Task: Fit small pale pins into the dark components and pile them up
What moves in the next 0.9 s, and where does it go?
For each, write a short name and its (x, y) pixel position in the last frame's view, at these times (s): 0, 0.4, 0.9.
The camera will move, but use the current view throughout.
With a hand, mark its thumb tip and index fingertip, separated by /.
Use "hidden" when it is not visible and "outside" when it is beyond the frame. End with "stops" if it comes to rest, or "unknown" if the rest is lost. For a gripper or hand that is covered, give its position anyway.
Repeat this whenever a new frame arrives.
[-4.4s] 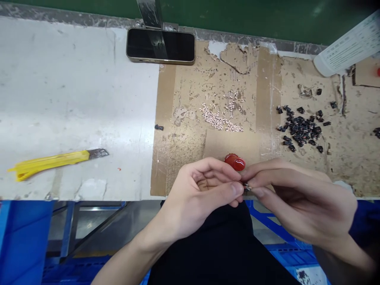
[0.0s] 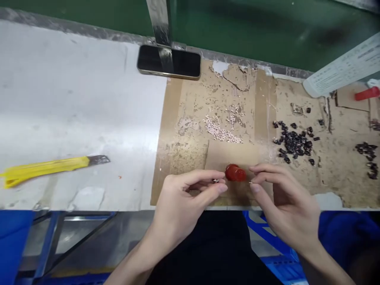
small dark component: (216, 181) (215, 176) (234, 182)
small pale pin: (251, 183) (247, 180) (258, 185)
left hand: (225, 184)/(230, 178) (217, 180)/(228, 170) (234, 188)/(241, 176)

